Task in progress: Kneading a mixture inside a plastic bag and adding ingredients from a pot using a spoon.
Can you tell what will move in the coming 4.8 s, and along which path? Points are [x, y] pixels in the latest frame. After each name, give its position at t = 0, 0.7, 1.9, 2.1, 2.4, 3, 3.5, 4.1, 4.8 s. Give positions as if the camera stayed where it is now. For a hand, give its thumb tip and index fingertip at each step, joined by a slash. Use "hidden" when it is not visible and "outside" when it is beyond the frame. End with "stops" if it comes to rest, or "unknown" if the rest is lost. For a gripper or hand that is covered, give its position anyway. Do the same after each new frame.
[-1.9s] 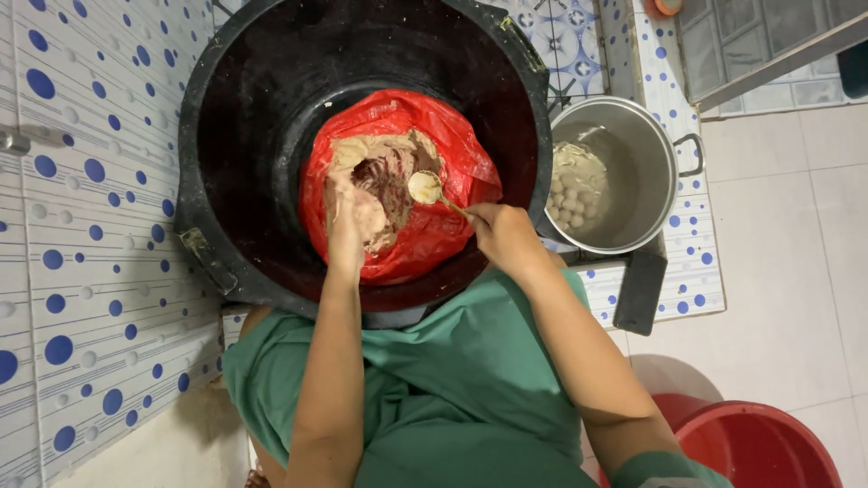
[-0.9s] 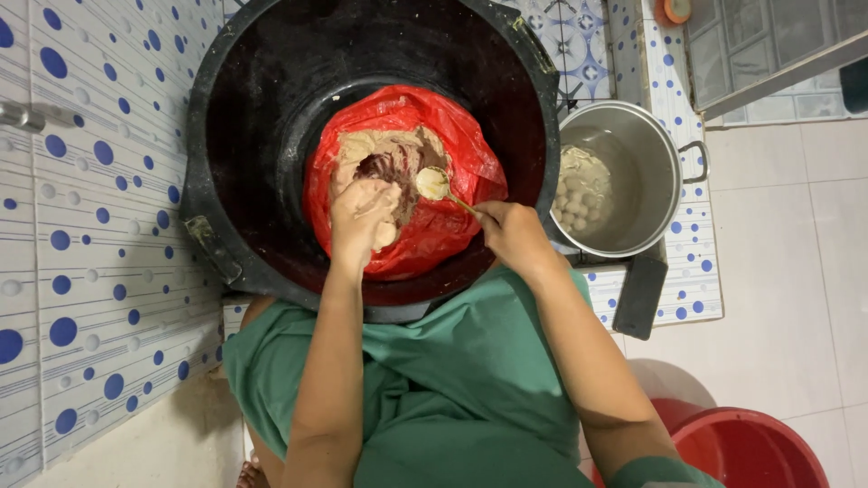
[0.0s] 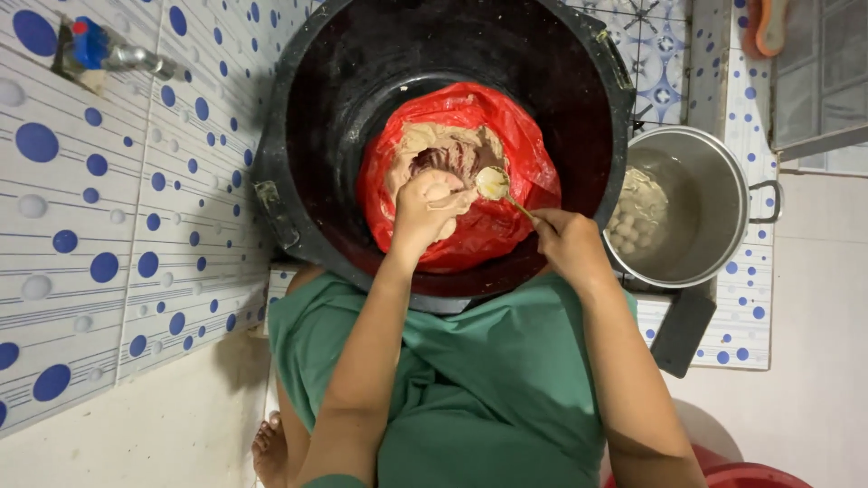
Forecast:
gold spoon: [509, 198] [508, 198] [490, 218] [577, 191] [664, 215] [671, 172] [481, 227] [500, 191] [515, 174]
beige paste ball: [435, 191] [435, 190] [467, 204] [557, 171] [652, 197] hidden hidden hidden hidden
left hand: [472, 196]/[460, 184] [470, 194]/[463, 180] [457, 207]/[458, 207] [457, 204]/[456, 204] [457, 206]/[454, 208] [462, 196]/[452, 202] [475, 202]/[465, 179] [405, 165]/[403, 169] [436, 177]/[445, 183]
right hand: [537, 219]/[531, 213] [536, 218]/[532, 215] [533, 242]/[521, 239] [614, 223]/[607, 228] [678, 232]/[677, 230] [685, 206]/[677, 201] [520, 237]/[506, 236] [530, 215]/[522, 210] [546, 198]/[537, 192]

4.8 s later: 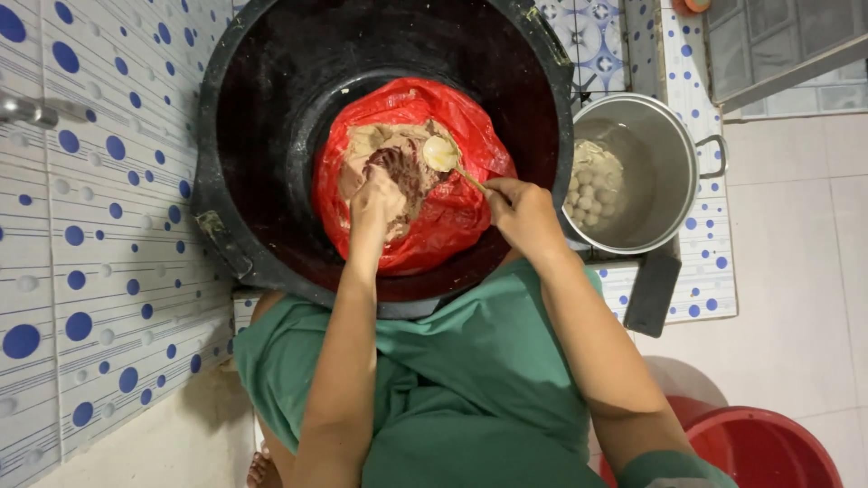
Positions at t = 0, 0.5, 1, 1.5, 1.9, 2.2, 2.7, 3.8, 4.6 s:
gold spoon: [457, 168] [458, 169] [459, 170] [459, 170] [458, 169] [457, 169] [456, 171] [421, 190] [454, 209]
beige paste ball: [385, 198] [380, 195] [388, 197] [386, 196] [387, 198] [386, 201] [389, 197] [394, 202] [429, 198]
left hand: [381, 181]/[392, 186] [411, 201]/[398, 199] [417, 187]/[409, 189] [426, 195]/[410, 194] [417, 194]/[410, 190] [416, 195]/[409, 202] [426, 200]/[412, 186] [422, 205]/[411, 193] [408, 213]/[408, 210]
right hand: [492, 188]/[483, 183] [493, 190]/[483, 182] [492, 191]/[484, 183] [492, 192]/[484, 187] [492, 193]/[484, 187] [491, 191]/[484, 186] [490, 192]/[482, 188] [471, 220]/[459, 208] [500, 231]/[491, 227]

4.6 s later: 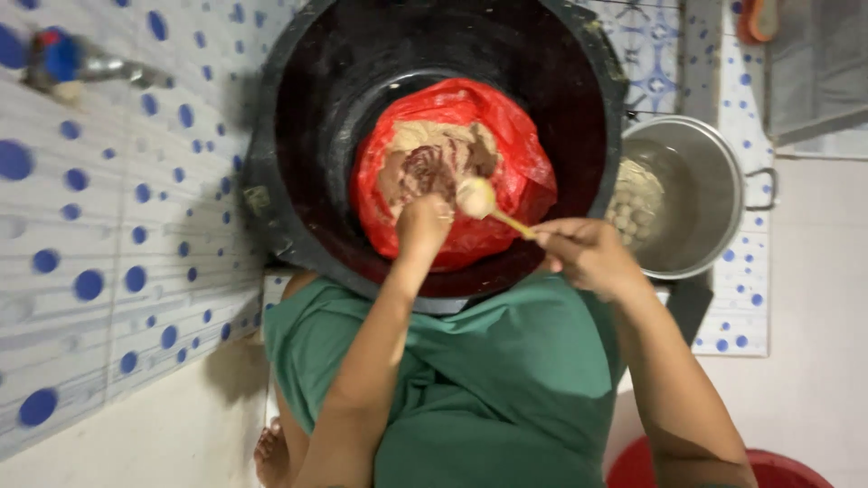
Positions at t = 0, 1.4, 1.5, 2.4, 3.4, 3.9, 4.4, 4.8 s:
gold spoon: [496, 213] [510, 158] [499, 177] [474, 183] [456, 200] [453, 191] [445, 204] [483, 174]
left hand: [444, 212]/[445, 209] [423, 196]/[415, 189] [425, 193]/[415, 185] [410, 181]/[401, 189] [431, 156]/[422, 161] [384, 159]/[411, 163] [399, 152]/[424, 155] [396, 164]/[403, 167]
right hand: [541, 240]/[531, 235] [539, 197]/[528, 189] [523, 209]/[513, 202] [489, 209]/[487, 198] [477, 219]/[468, 212] [485, 222]/[472, 211] [482, 230]/[470, 219] [511, 204]/[502, 190]

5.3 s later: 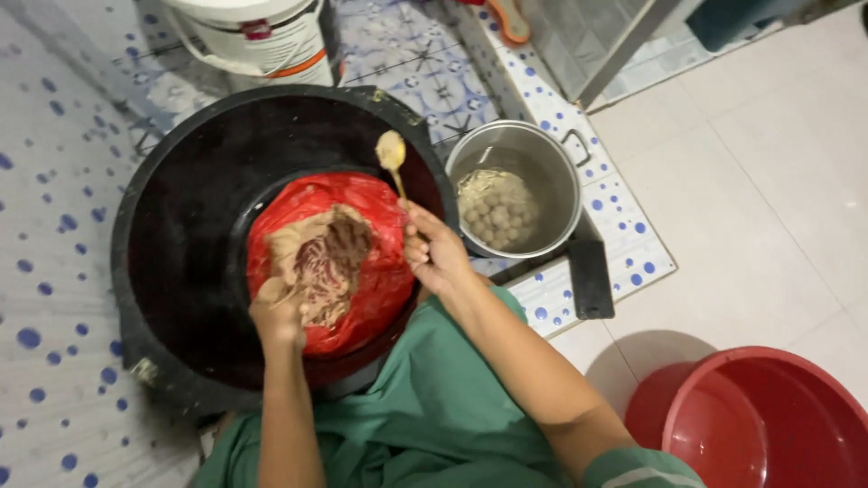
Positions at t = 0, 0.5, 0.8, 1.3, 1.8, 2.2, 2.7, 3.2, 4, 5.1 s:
gold spoon: [396, 174] [379, 182] [374, 181] [373, 184] [371, 186] [367, 188] [368, 189] [368, 188] [363, 192] [350, 202]
beige paste ball: [274, 290] [281, 301] [262, 292] [282, 284] [274, 284] [275, 288] [276, 287] [280, 285] [289, 281] [294, 283]
left hand: [307, 291]/[295, 284] [282, 272]/[287, 284] [297, 291]/[277, 291] [306, 279]/[293, 270] [276, 274]/[281, 284] [302, 282]/[287, 270] [283, 266]/[286, 279] [319, 280]/[303, 282] [331, 284]/[298, 266] [318, 265]/[318, 270]
right hand: [410, 217]/[401, 201] [399, 223]/[393, 212] [396, 221]/[389, 210] [396, 224]/[388, 212] [394, 225]/[387, 213] [389, 224]/[381, 214] [391, 224]/[384, 215] [390, 225]/[383, 214] [389, 227]/[383, 220] [383, 232]/[376, 221]

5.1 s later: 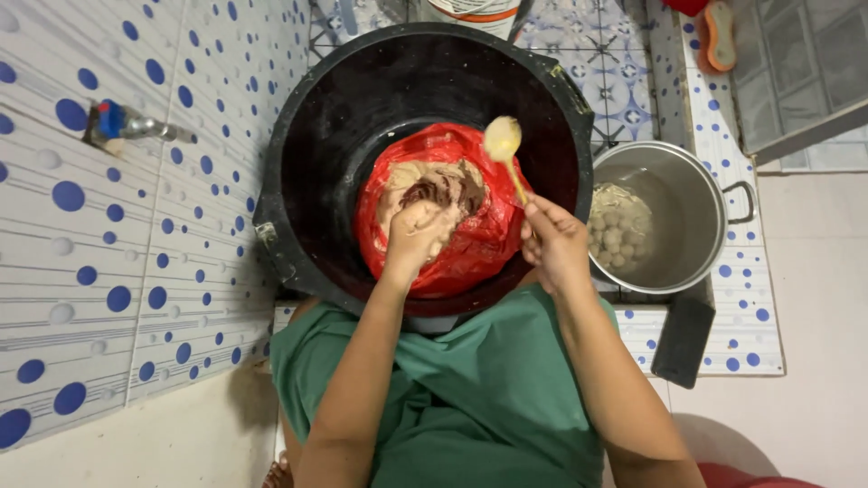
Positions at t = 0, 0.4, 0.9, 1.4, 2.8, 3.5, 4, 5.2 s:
gold spoon: [510, 164] [468, 196] [464, 208] [447, 221] [646, 206] [466, 245] [452, 285] [451, 303]
beige paste ball: [423, 217] [417, 222] [423, 220] [421, 221] [633, 186] hidden hidden hidden
left hand: [451, 210]/[447, 215] [453, 227]/[440, 217] [457, 230]/[448, 211] [453, 224]/[445, 220] [427, 237]/[422, 229] [421, 196]/[418, 228] [411, 229]/[417, 233] [407, 266]/[429, 261]
right hand: [529, 205]/[523, 192] [502, 227]/[491, 213] [509, 242]/[496, 230] [494, 256]/[476, 239] [660, 228]/[655, 226] [497, 276]/[487, 267] [480, 328]/[473, 308] [503, 330]/[485, 310]

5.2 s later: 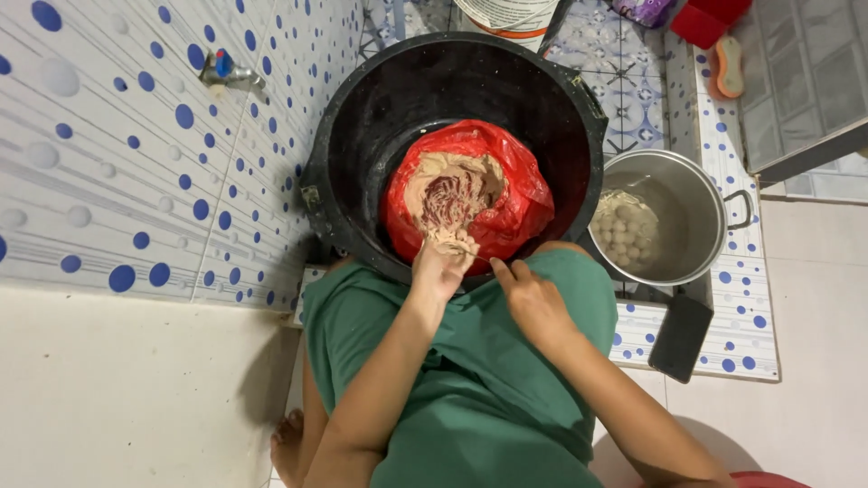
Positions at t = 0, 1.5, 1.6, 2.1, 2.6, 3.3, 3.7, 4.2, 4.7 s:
gold spoon: [469, 253] [515, 199] [515, 200] [516, 199] [516, 199] [518, 200] [518, 199] [517, 198] [507, 201]
beige paste ball: [446, 245] [454, 203] [451, 205] [458, 203] [458, 205] [462, 216] [462, 212] [461, 217] [473, 215]
left hand: [430, 230]/[451, 228] [476, 208]/[467, 198] [471, 220]/[465, 206] [486, 207]/[482, 198] [498, 219]/[487, 212] [486, 226]/[477, 223] [490, 216]/[488, 206] [494, 227]/[483, 226] [491, 228]/[483, 212]
right hand: [513, 281]/[498, 262] [537, 236]/[531, 221] stops

